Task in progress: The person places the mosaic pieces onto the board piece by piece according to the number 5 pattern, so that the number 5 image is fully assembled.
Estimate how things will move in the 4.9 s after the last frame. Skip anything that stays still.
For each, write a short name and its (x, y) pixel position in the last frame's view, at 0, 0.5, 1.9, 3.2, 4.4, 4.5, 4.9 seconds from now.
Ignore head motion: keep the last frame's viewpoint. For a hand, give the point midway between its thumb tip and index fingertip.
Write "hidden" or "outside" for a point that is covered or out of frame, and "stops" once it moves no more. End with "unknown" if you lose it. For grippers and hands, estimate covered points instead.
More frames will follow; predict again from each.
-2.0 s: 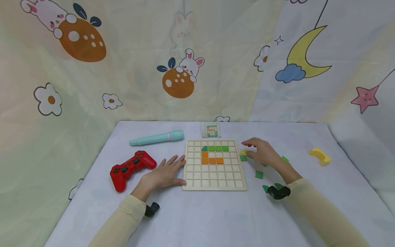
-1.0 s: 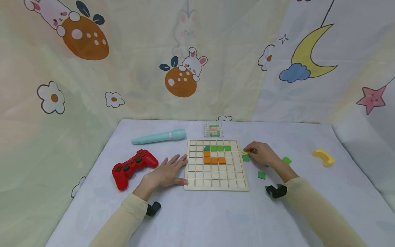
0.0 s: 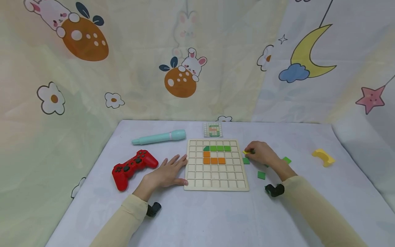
yellow quarter-circle tile: (247, 152) (246, 153) (228, 161) stops
green square tile: hidden hidden (254, 155) (254, 155) (245, 158) (243, 158) (234, 163)
right hand: (247, 155) (245, 155) (228, 164) (257, 154) (247, 158) (246, 159) (236, 165)

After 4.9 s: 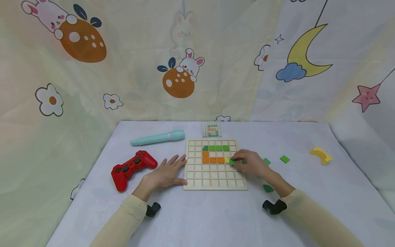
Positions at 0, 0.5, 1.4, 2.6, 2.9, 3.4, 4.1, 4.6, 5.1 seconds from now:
green square tile: (267, 161) (267, 161) (267, 161) (263, 162) (256, 163) (239, 167) (230, 175) stops
right hand: (235, 164) (230, 169) (235, 166) (265, 162) (259, 162) (241, 168) (232, 178) (233, 176) (249, 156)

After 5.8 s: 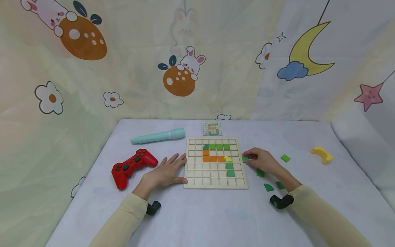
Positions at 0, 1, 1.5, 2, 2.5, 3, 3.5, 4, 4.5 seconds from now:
green square tile: (245, 159) (230, 165) (223, 174) (223, 181) stops
right hand: (247, 160) (231, 165) (223, 176) (223, 184) (224, 185) (227, 177) (256, 167) (262, 171) (258, 172)

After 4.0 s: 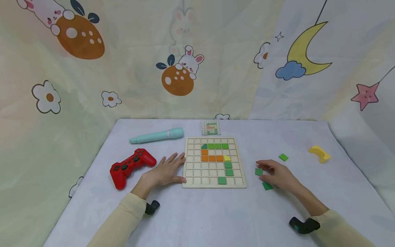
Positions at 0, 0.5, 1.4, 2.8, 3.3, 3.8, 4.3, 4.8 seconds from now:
green square tile: (259, 172) (256, 170) (227, 167) (213, 181) stops
right hand: (260, 170) (256, 171) (227, 169) (213, 183) (214, 183) (215, 183) (218, 178) (263, 155)

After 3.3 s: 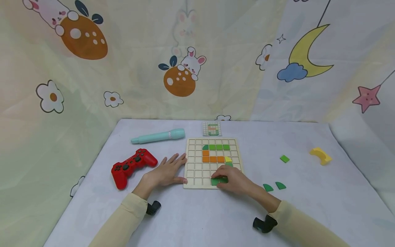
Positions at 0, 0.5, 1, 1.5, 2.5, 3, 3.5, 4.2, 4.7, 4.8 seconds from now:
lime green square tile: (285, 158) (285, 158) (285, 158) (284, 159) (283, 159) (267, 156) (240, 156) (207, 172) stops
right hand: (215, 184) (216, 183) (219, 179) (264, 156) (285, 160) (268, 156) (240, 157) (205, 175) stops

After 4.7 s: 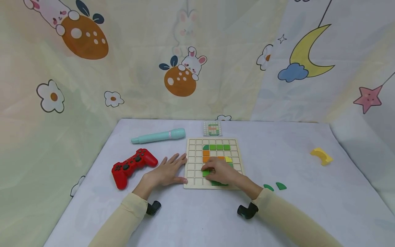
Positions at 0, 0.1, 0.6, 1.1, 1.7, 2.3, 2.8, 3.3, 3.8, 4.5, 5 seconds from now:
dark green quarter-circle tile: (281, 186) (281, 186) (281, 186) (281, 186) (281, 185) (278, 182) (247, 172) (221, 172) (210, 176) (208, 181) (207, 180)
right hand: (204, 176) (205, 177) (209, 173) (248, 169) (280, 188) (278, 185) (249, 176) (221, 176) (210, 180) (207, 184) (206, 183)

